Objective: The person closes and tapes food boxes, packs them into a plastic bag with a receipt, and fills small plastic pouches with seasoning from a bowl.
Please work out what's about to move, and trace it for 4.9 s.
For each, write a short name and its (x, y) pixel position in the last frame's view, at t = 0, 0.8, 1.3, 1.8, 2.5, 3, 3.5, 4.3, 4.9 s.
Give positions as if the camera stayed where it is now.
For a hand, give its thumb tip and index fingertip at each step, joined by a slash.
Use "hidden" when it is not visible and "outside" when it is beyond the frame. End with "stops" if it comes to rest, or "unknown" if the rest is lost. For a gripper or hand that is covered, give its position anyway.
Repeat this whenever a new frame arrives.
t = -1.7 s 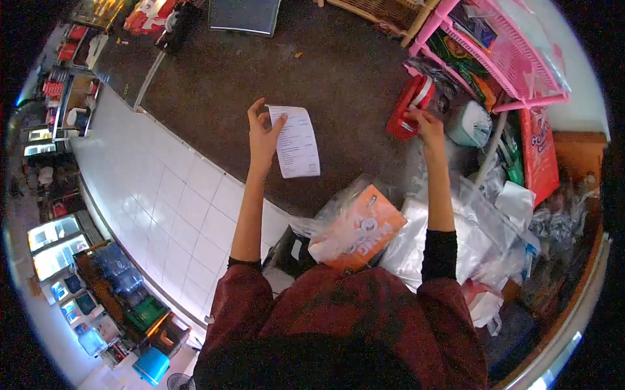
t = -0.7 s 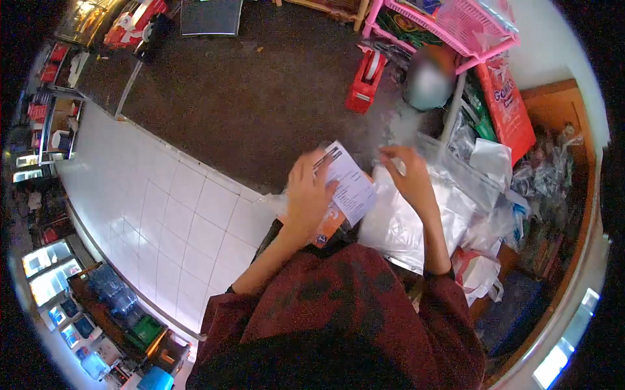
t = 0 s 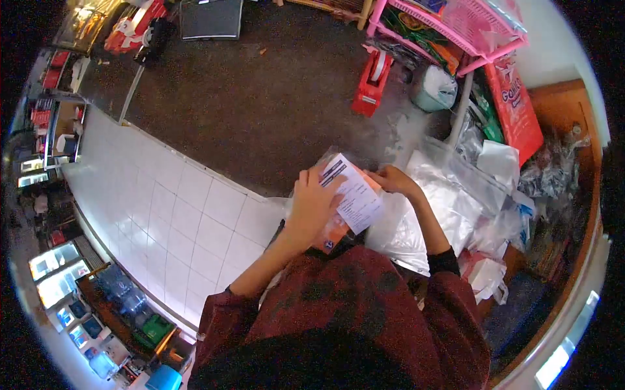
white paper receipt: (352, 193) (358, 176) (353, 189) (350, 197) (385, 254) (493, 345) (487, 310) (483, 319) (483, 319)
orange food box in a clear plastic bag: (334, 214) (334, 214) (334, 214) (328, 211) (346, 246) (486, 339) (482, 297) (481, 303) (481, 303)
left hand: (338, 198)/(338, 176) (358, 99)/(363, 101) (367, 115)/(367, 117) (337, 149)/(337, 149) (353, 241)/(363, 218) (498, 330)/(496, 321) (487, 286)/(490, 280) (332, 284)/(330, 277) (350, 280)/(343, 280)
right hand: (363, 173)/(381, 186) (353, 199)/(365, 191) (344, 188)/(358, 176) (349, 228)/(354, 229) (350, 266)/(363, 235) (470, 352)/(473, 346) (474, 318)/(473, 316) (334, 311)/(335, 311) (324, 289)/(318, 291)

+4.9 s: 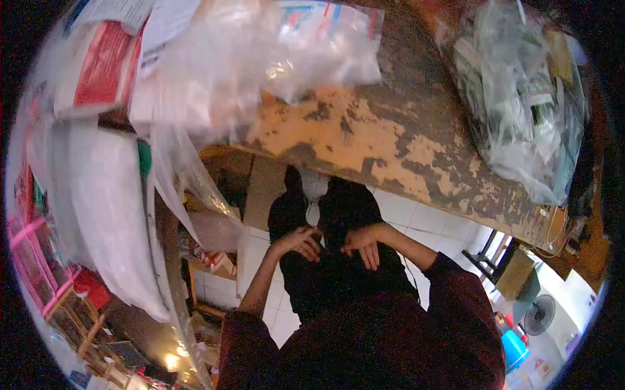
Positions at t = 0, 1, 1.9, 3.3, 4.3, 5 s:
blue plastic bowl of green seasoning: hidden (401, 130) (453, 206) (296, 278) (291, 271) (291, 271)
small clear zip pouch: hidden hidden hidden hidden (431, 79) (418, 208)
left hand: (315, 230)/(321, 235) (310, 289)/(294, 280) (269, 221)/(260, 203) (228, 283)/(225, 266) (122, 235)/(62, 200) (244, 345)/(217, 303)
right hand: (346, 254)/(353, 259) (416, 151)/(412, 143) (481, 234)/(490, 223) (356, 277)/(351, 242) (442, 77)/(433, 70) (437, 226)/(450, 201)

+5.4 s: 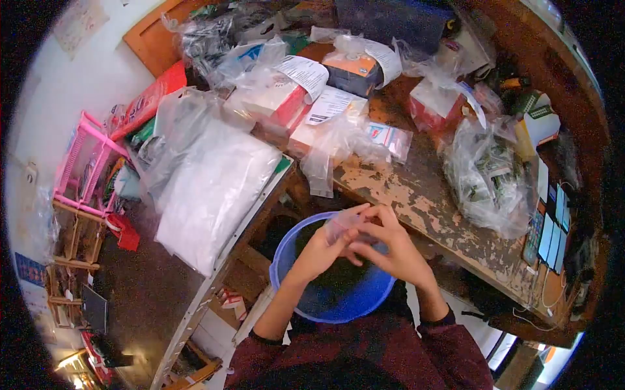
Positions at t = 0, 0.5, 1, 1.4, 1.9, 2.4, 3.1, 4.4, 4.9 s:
long black spoon: hidden hidden hidden hidden hidden hidden hidden (345, 284) (391, 262)
small clear zip pouch: (344, 227) (361, 219) (338, 232) (332, 238) (319, 247) (316, 247) (298, 264) (277, 264) (297, 261)
small clear zip pouch: hidden (311, 240) (303, 247) (300, 259) hidden hidden (286, 280) (257, 279) (277, 278)
small clear zip pouch: hidden (311, 240) (303, 247) (300, 259) hidden hidden (286, 280) (257, 279) (277, 278)
left hand: (357, 229)/(360, 205) (332, 238)/(329, 232) (326, 247)/(328, 237) (322, 249)/(319, 248) (326, 258)/(318, 254) (325, 271)/(318, 258) (305, 280)/(290, 248) (271, 274)/(266, 248) (303, 276)/(287, 248)
right hand: (359, 244)/(359, 230) (370, 228)/(377, 226) (348, 242)/(354, 236) (346, 240)/(352, 233) (334, 263)/(333, 254) (337, 257)/(335, 251) (326, 260)/(324, 253) (343, 280)/(342, 280) (408, 257)/(401, 258)

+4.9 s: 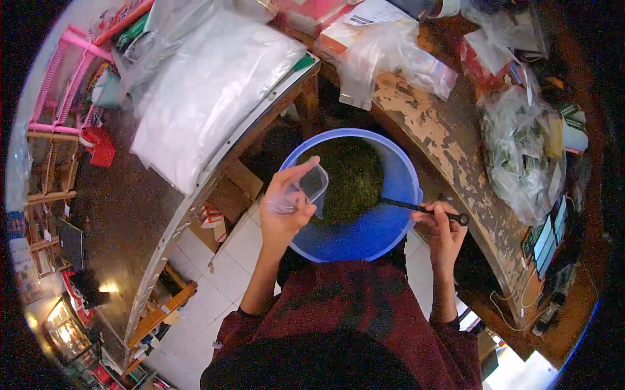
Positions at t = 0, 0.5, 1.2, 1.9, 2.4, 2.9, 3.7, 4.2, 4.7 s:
long black spoon: (410, 207) (420, 204) (430, 199) (339, 244) stops
small clear zip pouch: (312, 185) (335, 186) (330, 182) (369, 191) (400, 205) hidden hidden hidden hidden
small clear zip pouch: (283, 205) hidden hidden (316, 209) (345, 225) (357, 167) (358, 161) (361, 169) (337, 170)
small clear zip pouch: (283, 205) hidden hidden (316, 209) (345, 225) (359, 172) (323, 202) (327, 208) (332, 215)
left hand: (319, 206)/(301, 164) (347, 210)/(343, 179) (331, 201)/(324, 171) (348, 191)/(344, 188) (381, 205)/(373, 207) (362, 158)/(377, 142) (348, 197)/(336, 188) (349, 200)/(344, 189) (349, 207)/(337, 171)
right hand: (441, 208)/(430, 206) (456, 204)/(445, 203) (457, 203)/(450, 202) (362, 202)/(362, 190) (420, 211)/(424, 204) (547, 196)/(562, 195) (376, 192)/(378, 186) (356, 199)/(361, 193) (358, 194)/(351, 178)

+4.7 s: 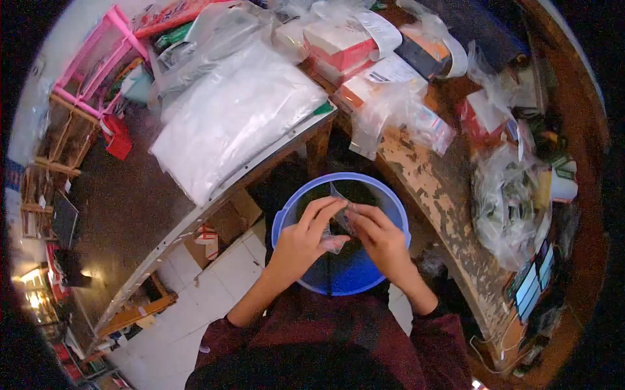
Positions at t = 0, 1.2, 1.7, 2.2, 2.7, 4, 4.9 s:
long black spoon: (328, 273) hidden (360, 244) (400, 237) (410, 236) hidden (368, 259)
small clear zip pouch: (341, 207) (289, 216) (299, 205) (319, 210) (339, 218) (363, 234) (530, 220)
small clear zip pouch: (331, 244) (264, 222) (269, 218) (293, 222) hidden (320, 247) (360, 227)
left hand: (346, 239)/(341, 208) (284, 222)/(273, 182) (288, 208)/(287, 178) (316, 226)/(303, 189) (348, 239)/(344, 209) (341, 233)/(341, 226) (387, 231)/(388, 201)
right hand: (355, 229)/(351, 215) (342, 253)/(334, 242) (381, 238)/(371, 242) (435, 238)/(423, 237) (448, 235)/(432, 242) (369, 239)/(369, 230) (525, 248)/(530, 241)

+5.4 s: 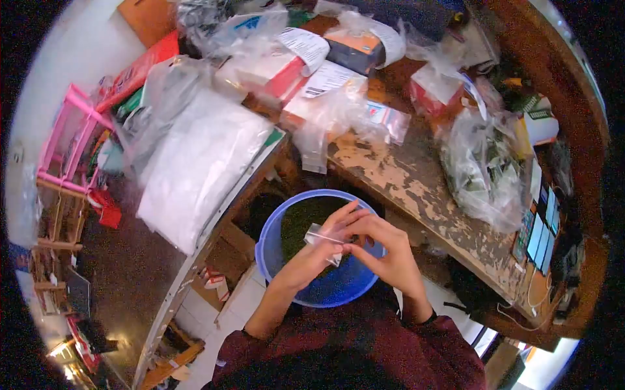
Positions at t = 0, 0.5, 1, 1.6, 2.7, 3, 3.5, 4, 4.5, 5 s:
long black spoon: hidden hidden hidden hidden hidden hidden (339, 256) (369, 237) (387, 232) (365, 253)
small clear zip pouch: (325, 243) (345, 212) (335, 227) (308, 233) (235, 254) (224, 255) (243, 246) (284, 239) (309, 241) (321, 236)
left hand: (345, 248)/(355, 204) (323, 237)/(302, 202) (327, 251)/(323, 243) (320, 254)/(311, 252) (248, 269)/(218, 235) (234, 269)/(204, 238) (253, 261)/(231, 228) (292, 256)/(274, 217) (319, 258)/(301, 221) (325, 251)/(305, 221)
right hand: (349, 247)/(349, 234) (366, 225)/(368, 222) (332, 254)/(334, 247) (335, 249)/(328, 240) (319, 259)/(316, 251) (335, 270)/(332, 263) (351, 248)/(345, 253) (401, 228)/(391, 231) (434, 217)/(419, 219) (364, 266)/(358, 259)

